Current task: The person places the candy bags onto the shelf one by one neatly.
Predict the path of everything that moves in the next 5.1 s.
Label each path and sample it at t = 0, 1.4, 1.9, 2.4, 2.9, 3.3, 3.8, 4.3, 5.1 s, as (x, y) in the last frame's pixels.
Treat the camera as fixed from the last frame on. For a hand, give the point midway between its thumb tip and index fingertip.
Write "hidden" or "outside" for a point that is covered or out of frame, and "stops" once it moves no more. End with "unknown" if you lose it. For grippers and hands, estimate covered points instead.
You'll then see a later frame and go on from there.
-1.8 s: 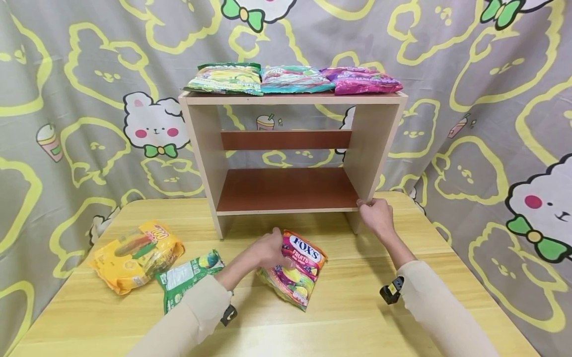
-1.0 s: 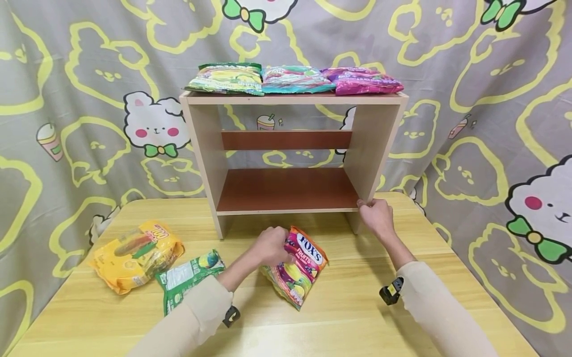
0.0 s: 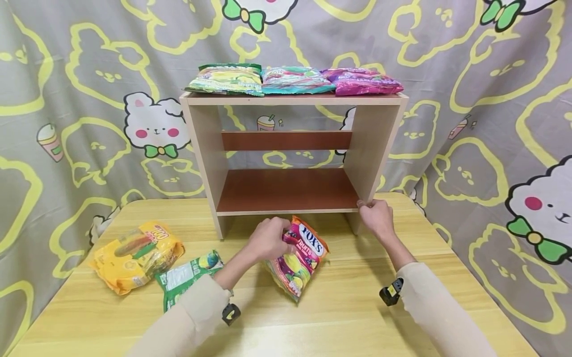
pink and orange Fox's Fruits candy bag: (298, 257) (277, 196) (280, 195) (279, 196) (278, 195) (276, 194) (264, 189) (250, 186) (245, 185)
left hand: (295, 242) (265, 186) (274, 189) (275, 197) (287, 203) (295, 206) (282, 200) (268, 194) (263, 190)

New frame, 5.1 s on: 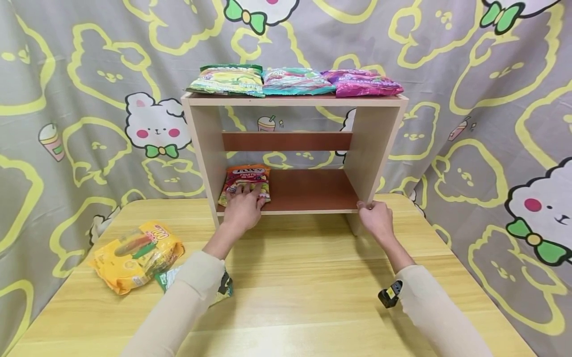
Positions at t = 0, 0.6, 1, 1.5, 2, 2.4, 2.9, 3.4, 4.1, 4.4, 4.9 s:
green Fox's candy bag: (168, 279) (168, 279) (168, 279) (168, 279) (168, 279) (196, 285) (197, 286) (217, 278) (252, 273) stops
left hand: (264, 191) (263, 191) (259, 193) (249, 194) (234, 242) (217, 262) (214, 259) (237, 260) (268, 253) (261, 247) (252, 248)

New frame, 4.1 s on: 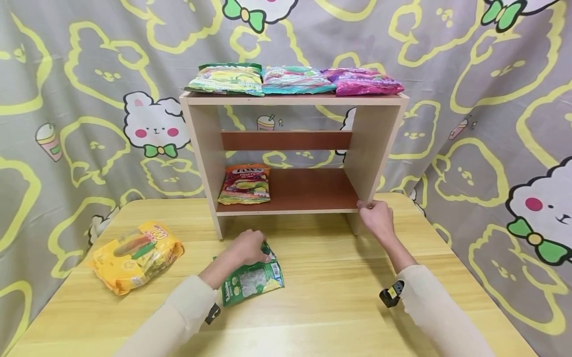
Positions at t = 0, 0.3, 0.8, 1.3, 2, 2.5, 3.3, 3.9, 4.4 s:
green Fox's candy bag: (251, 274) (251, 274) (250, 274) (250, 273) (250, 273) (252, 270) (262, 254) (276, 240) (280, 247)
left hand: (267, 253) (261, 247) (252, 248) (248, 258) (247, 259) (250, 254) (264, 245) (276, 238) (279, 248)

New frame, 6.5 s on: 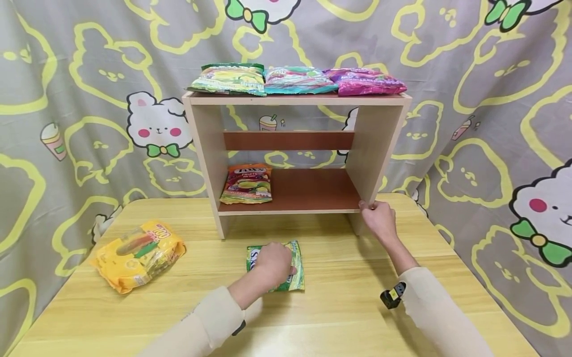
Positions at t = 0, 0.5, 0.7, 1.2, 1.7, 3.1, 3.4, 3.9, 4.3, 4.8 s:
green Fox's candy bag: (276, 267) (275, 267) (275, 265) (279, 262) (280, 262) (279, 261) (278, 261) (280, 259) (282, 257) (284, 256)
left hand: (288, 275) (285, 273) (283, 265) (294, 261) (289, 270) (266, 259) (267, 260) (265, 244) (266, 240) (268, 240)

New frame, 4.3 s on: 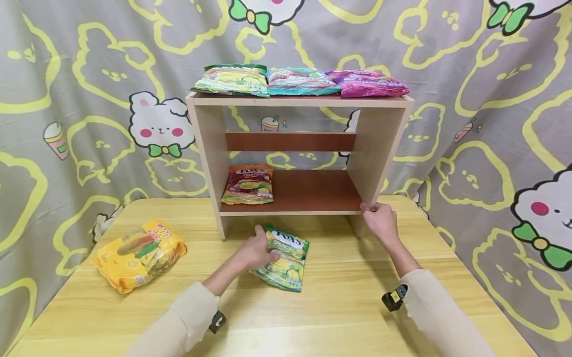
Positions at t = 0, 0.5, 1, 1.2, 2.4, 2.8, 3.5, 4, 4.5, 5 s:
green Fox's candy bag: (283, 258) (285, 257) (286, 256) (287, 256) (295, 258) (299, 246) (299, 210) (296, 200) stops
left hand: (268, 241) (270, 241) (277, 245) (279, 245) (292, 242) (294, 230) (290, 195) (288, 189) (290, 195) (290, 198)

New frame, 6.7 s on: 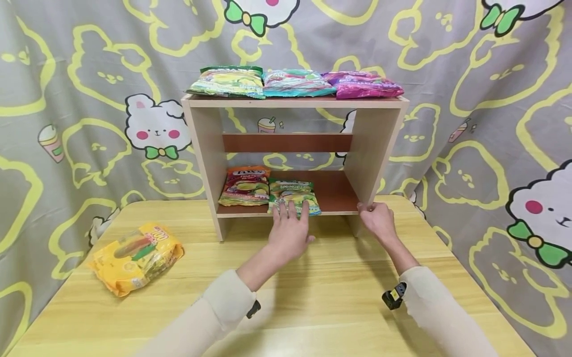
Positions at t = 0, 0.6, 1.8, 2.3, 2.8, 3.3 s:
left hand: (312, 219) (313, 217) (305, 205) (305, 208) (306, 203) (298, 204)

